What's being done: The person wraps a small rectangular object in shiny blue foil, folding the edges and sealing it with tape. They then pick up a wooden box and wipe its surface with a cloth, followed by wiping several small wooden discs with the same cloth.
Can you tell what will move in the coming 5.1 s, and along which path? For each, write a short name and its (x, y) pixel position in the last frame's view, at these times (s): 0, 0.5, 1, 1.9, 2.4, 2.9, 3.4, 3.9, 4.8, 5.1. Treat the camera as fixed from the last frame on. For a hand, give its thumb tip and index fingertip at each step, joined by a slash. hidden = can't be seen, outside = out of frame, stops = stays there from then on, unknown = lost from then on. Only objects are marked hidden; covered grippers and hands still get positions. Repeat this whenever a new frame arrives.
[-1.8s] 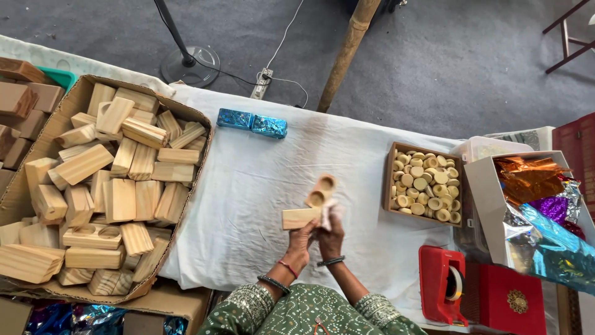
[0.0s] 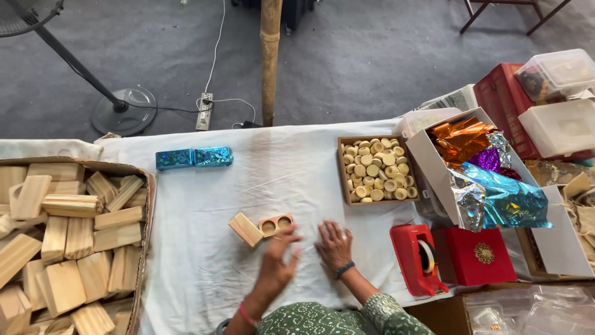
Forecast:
small pale pink cloth: (323, 244) (323, 244) (323, 244) (323, 244) (328, 238) (306, 240) (287, 249) (302, 257) (298, 254) (293, 257)
small round wooden disc: hidden hidden hidden (298, 237) (284, 246) (285, 240) (286, 238) (286, 237) (287, 240) (283, 251)
right hand: (315, 244)/(320, 222) (324, 242)/(329, 225) (326, 242)/(331, 222) (301, 240)/(302, 222) (318, 234)/(326, 221) (307, 242)/(308, 231) (289, 246)/(290, 239) (294, 234)/(291, 238) (293, 243)/(291, 234) (292, 252)/(285, 242)

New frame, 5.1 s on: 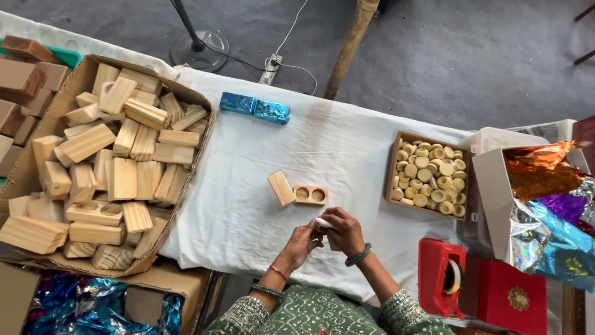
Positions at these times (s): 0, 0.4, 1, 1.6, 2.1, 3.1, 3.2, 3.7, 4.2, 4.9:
small pale pink cloth: (327, 230) (335, 226) (329, 256) (324, 234) (330, 241) (330, 236) (335, 237) (334, 224) (332, 227) (325, 219)
left hand: (313, 220)/(323, 231) (311, 214)/(322, 209) (321, 236)/(328, 223) (307, 222)/(317, 218) (318, 236)/(320, 223) (316, 220)/(321, 211) (312, 214)/(321, 210) (320, 216)/(328, 216) (322, 220)/(329, 224) (316, 216)/(324, 208)
right hand: (325, 227)/(321, 215) (333, 217)/(336, 210) (329, 236)/(323, 233) (323, 228)/(326, 221) (322, 230)/(322, 227) (322, 225)/(323, 221) (329, 227)/(330, 220) (330, 221)/(329, 207) (332, 229)/(331, 214) (325, 221)/(323, 215)

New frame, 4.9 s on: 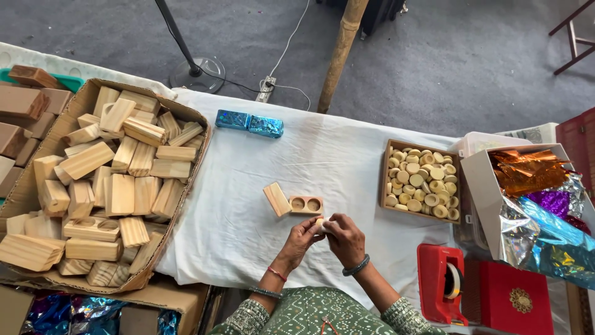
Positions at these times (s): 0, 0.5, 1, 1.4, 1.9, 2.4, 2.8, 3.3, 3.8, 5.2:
small pale pink cloth: (326, 227) (340, 231) (327, 232) (330, 232) (323, 233) (332, 236) (332, 225) (327, 224) (325, 233) (346, 258)
small round wooden disc: (320, 224) (318, 219) (320, 219) (319, 225) (317, 225) (319, 226) (319, 228) (320, 225) (320, 223) (296, 202)
left hand: (317, 225)/(324, 217) (313, 219)/(320, 213) (317, 219)/(319, 216) (316, 223)/(322, 225) (318, 224)/(321, 223) (313, 221)/(316, 223) (314, 219)/(323, 221) (314, 221)/(325, 220) (318, 224)/(325, 218) (296, 199)/(295, 196)
right hand: (326, 230)/(324, 223) (335, 223)/(334, 216) (325, 226)/(326, 220) (326, 228)/(325, 220) (321, 226)/(319, 217) (328, 226)/(328, 225) (331, 228)/(333, 214) (325, 228)/(330, 223) (324, 233)/(323, 228) (342, 250)/(344, 248)

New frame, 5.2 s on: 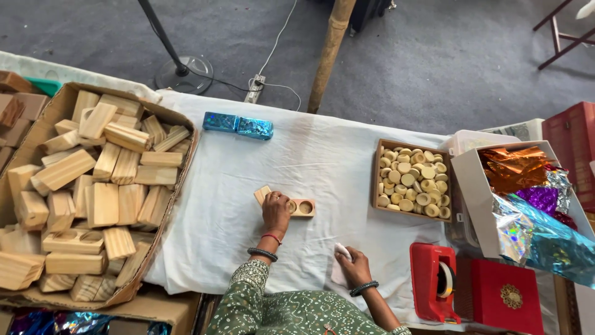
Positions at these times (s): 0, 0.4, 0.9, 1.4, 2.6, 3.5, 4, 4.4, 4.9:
small pale pink cloth: (340, 262) (354, 256) (361, 237) (372, 242) (351, 235) (332, 240) (325, 237) (336, 233) (328, 241)
left hand: (290, 202)/(289, 200) (291, 211)/(291, 206) (312, 237)/(310, 227) (311, 244)/(311, 238) (313, 225)/(325, 227) (323, 236)/(328, 247) (324, 237)/(329, 232) (302, 219)/(316, 213) (315, 233)/(323, 229)
right hand: (337, 254)/(339, 252) (351, 247)/(354, 245) (359, 237)/(365, 221) (396, 184)/(398, 175) (352, 241)/(355, 225) (330, 243)/(328, 229) (325, 239)/(325, 229) (333, 238)/(333, 227) (323, 243)/(323, 232)

